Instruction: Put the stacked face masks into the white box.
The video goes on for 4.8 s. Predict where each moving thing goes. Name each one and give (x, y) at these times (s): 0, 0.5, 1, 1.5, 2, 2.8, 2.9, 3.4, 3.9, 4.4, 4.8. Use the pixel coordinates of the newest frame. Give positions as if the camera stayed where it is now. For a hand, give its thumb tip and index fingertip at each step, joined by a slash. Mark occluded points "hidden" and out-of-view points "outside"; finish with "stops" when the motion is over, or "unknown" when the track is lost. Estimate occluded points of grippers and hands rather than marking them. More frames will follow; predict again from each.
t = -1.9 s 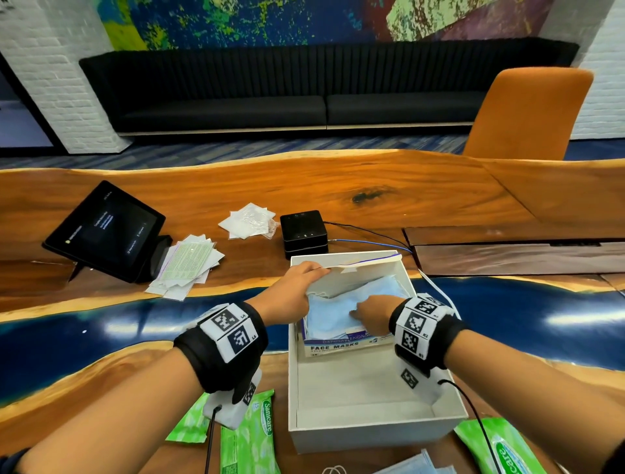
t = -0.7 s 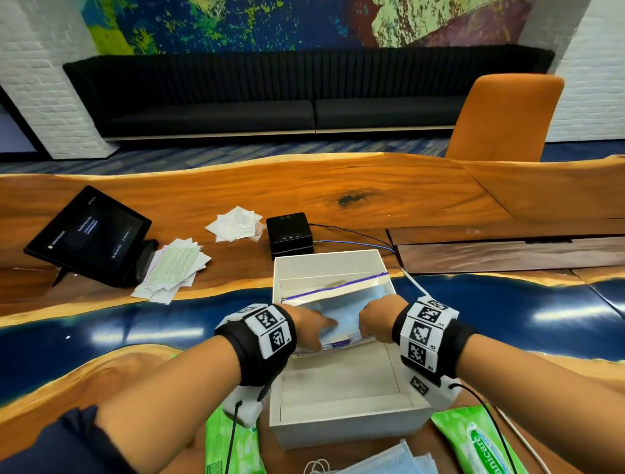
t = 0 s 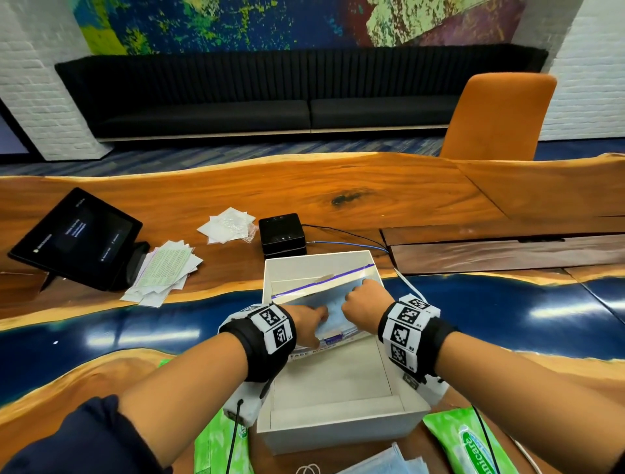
face masks carton: (330, 328) (330, 332) (330, 334) (328, 331) (327, 316) (319, 322) (318, 322) (320, 323) (318, 326) (318, 325) (316, 330)
stack of blue face masks: (333, 312) (336, 310) (334, 316) (328, 312) (321, 300) (318, 317) (315, 314) (325, 309) (325, 314) (321, 315) (322, 320)
left hand: (318, 345)/(322, 316) (325, 363)/(335, 334) (321, 362)/(328, 342) (319, 352)/(312, 344) (305, 351)/(311, 323) (307, 365)/(310, 328) (306, 366)/(309, 328) (304, 364)/(309, 327) (302, 374)/(307, 337) (301, 364)/(306, 330) (299, 374)/(299, 346)
right hand: (357, 308)/(360, 313) (361, 342)/(363, 329) (363, 337)/(369, 333) (353, 320)/(363, 322) (348, 310)/(336, 297) (342, 338)/(340, 330) (340, 328)/(336, 322) (345, 290)/(349, 285) (328, 308)/(344, 301) (328, 321)/(336, 297) (329, 323)/(341, 308)

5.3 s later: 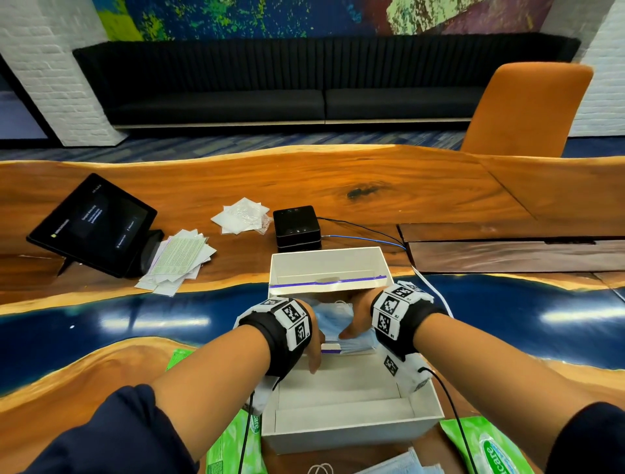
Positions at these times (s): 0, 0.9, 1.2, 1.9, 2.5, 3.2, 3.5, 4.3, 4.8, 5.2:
white open box: (344, 370) (339, 364) (340, 361) (334, 359) (330, 358) (356, 370) (353, 369) (359, 370) stops
face masks carton: (331, 329) (334, 325) (330, 320) (324, 316) (325, 323) (355, 329) (356, 323) (358, 324) (357, 324) (354, 320)
stack of blue face masks: (336, 323) (337, 326) (339, 318) (337, 317) (337, 317) (349, 318) (348, 312) (356, 313) (355, 312) (352, 307)
left hand: (313, 374)/(311, 346) (308, 365)/(306, 335) (310, 363)/(314, 312) (300, 365)/(310, 309) (300, 369)/(315, 317) (313, 335)/(305, 317) (304, 350)/(309, 322) (317, 347)/(338, 326) (316, 350)/(317, 327) (313, 344)/(317, 313)
right hand: (333, 340)/(349, 310) (338, 340)/(353, 316) (329, 310)/(344, 280) (354, 309)/(343, 276) (373, 330)/(369, 304) (395, 349)/(403, 318) (392, 296)/(387, 294) (398, 328)/(400, 313) (386, 350)/(409, 327) (382, 329)/(398, 319)

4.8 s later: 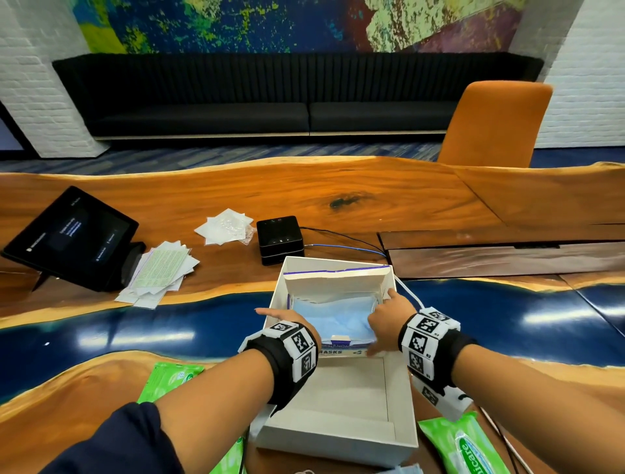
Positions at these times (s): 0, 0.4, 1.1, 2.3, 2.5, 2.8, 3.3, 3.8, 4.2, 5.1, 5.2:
white open box: (338, 374) (338, 376) (335, 391) (338, 418) (339, 421) (340, 424) (341, 438) stops
face masks carton: (338, 330) (334, 326) (335, 340) (334, 369) stops
stack of blue face masks: (336, 319) (333, 314) (325, 383) stops
stack of blue face masks: (402, 470) (402, 470) (402, 470) outside outside outside outside outside (336, 400) (347, 362) (344, 361)
left hand: (298, 357)/(299, 335) (294, 351)/(299, 320) (306, 378)/(296, 335) outside/(321, 416) outside/(322, 417) outside/(322, 415) outside/(315, 406) outside/(365, 435) (323, 371)/(317, 338) (326, 302)/(301, 290) (325, 299)/(297, 284)
right hand: (366, 354)/(387, 331) (362, 334)/(377, 324) (368, 350)/(370, 328) outside/(362, 463) outside/(370, 461) outside/(372, 473) outside outside/(356, 432) (369, 379)/(404, 289) (334, 330)/(348, 284) (330, 336)/(347, 281)

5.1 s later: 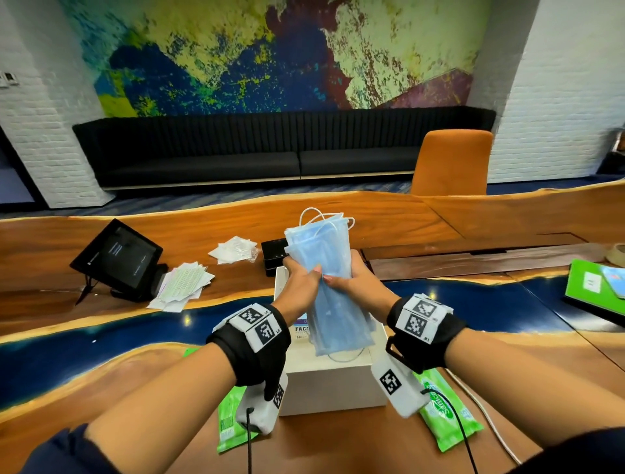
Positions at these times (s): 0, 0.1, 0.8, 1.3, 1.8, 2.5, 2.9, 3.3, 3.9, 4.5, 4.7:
white open box: (329, 362) (329, 362) (329, 362) (329, 362) (329, 362) (329, 362) (331, 338) stops
face masks carton: (301, 327) (301, 327) (301, 327) (301, 327) (301, 327) (330, 305) (326, 308) stops
stack of blue face masks: (328, 283) (326, 281) (326, 278) (326, 268) (339, 287) (324, 274) (316, 288) (323, 289) (319, 309) (321, 298) (319, 299)
left hand: (316, 260)/(301, 254) (315, 258)/(298, 251) (322, 249)/(297, 228) (310, 246)/(286, 228) (318, 266)/(315, 252) (301, 301)/(303, 298) (291, 317)/(299, 315) (292, 320)/(301, 322) (292, 324)/(299, 324) (303, 307)/(309, 287) (302, 310)/(309, 289)
right hand: (321, 277)/(330, 254) (319, 277)/(328, 250) (328, 297)/(328, 281) (342, 279)/(345, 268) (341, 287)/(339, 274) (339, 270)/(336, 268) (332, 276)/(316, 275) (333, 273)/(315, 272) (330, 298)/(323, 294) (323, 296)/(327, 273) (328, 300)/(332, 291)

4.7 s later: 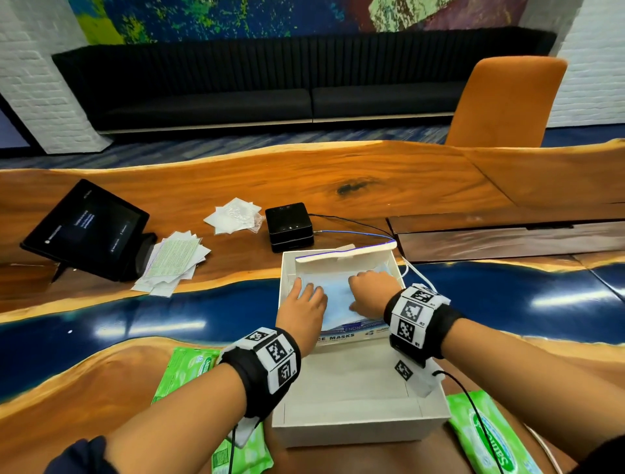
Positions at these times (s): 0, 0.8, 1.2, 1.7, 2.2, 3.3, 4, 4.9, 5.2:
face masks carton: (346, 316) (341, 314) (341, 315) (341, 311) (347, 312) (349, 306) (343, 304) stops
left hand: (315, 315)/(324, 286) (307, 334)/(318, 304) (309, 336)/(310, 309) (310, 320)/(309, 307) (315, 303)/(316, 294) (317, 311)/(313, 284) (318, 312)/(315, 282) (309, 327)/(319, 288) (315, 320)/(320, 286)
right hand: (350, 300)/(354, 285) (358, 330)/(364, 301) (367, 349)/(372, 321) (358, 326)/(369, 315) (377, 297)/(382, 295) (376, 310)/(379, 304) (378, 296)/(375, 286) (376, 308)/(369, 293) (375, 307)/(373, 297)

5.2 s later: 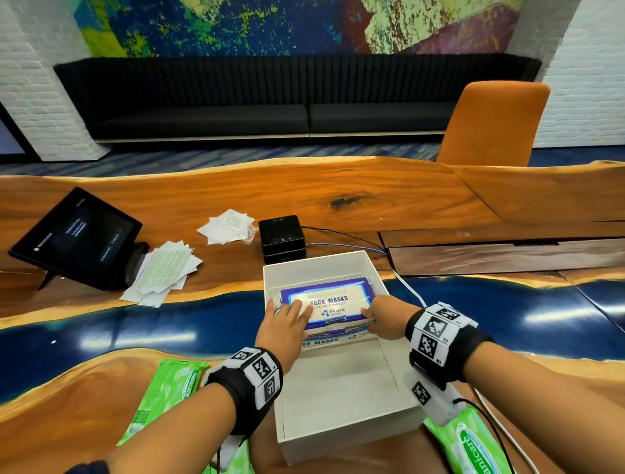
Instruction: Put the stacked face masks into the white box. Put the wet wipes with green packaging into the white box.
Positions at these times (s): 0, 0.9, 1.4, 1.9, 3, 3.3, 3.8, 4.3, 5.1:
green wet wipes pack: (469, 446) (469, 446) (469, 446) (469, 446) (469, 446) (469, 446) (460, 445) (459, 445) (379, 316)
left hand: (304, 333)/(310, 298) (305, 346)/(303, 322) (295, 337)/(313, 309) (295, 337)/(309, 305) (308, 340)/(312, 309) (359, 364)/(355, 332) (376, 436)/(395, 407) (370, 454)/(400, 426) (268, 374)/(263, 328)
right hand: (364, 321)/(362, 311) (368, 325)/(366, 310) (376, 327)/(368, 312) (367, 331)/(354, 306) (370, 335)/(375, 338) (438, 351)/(461, 357) outside/(493, 451) outside/(490, 464) (389, 347)/(390, 311)

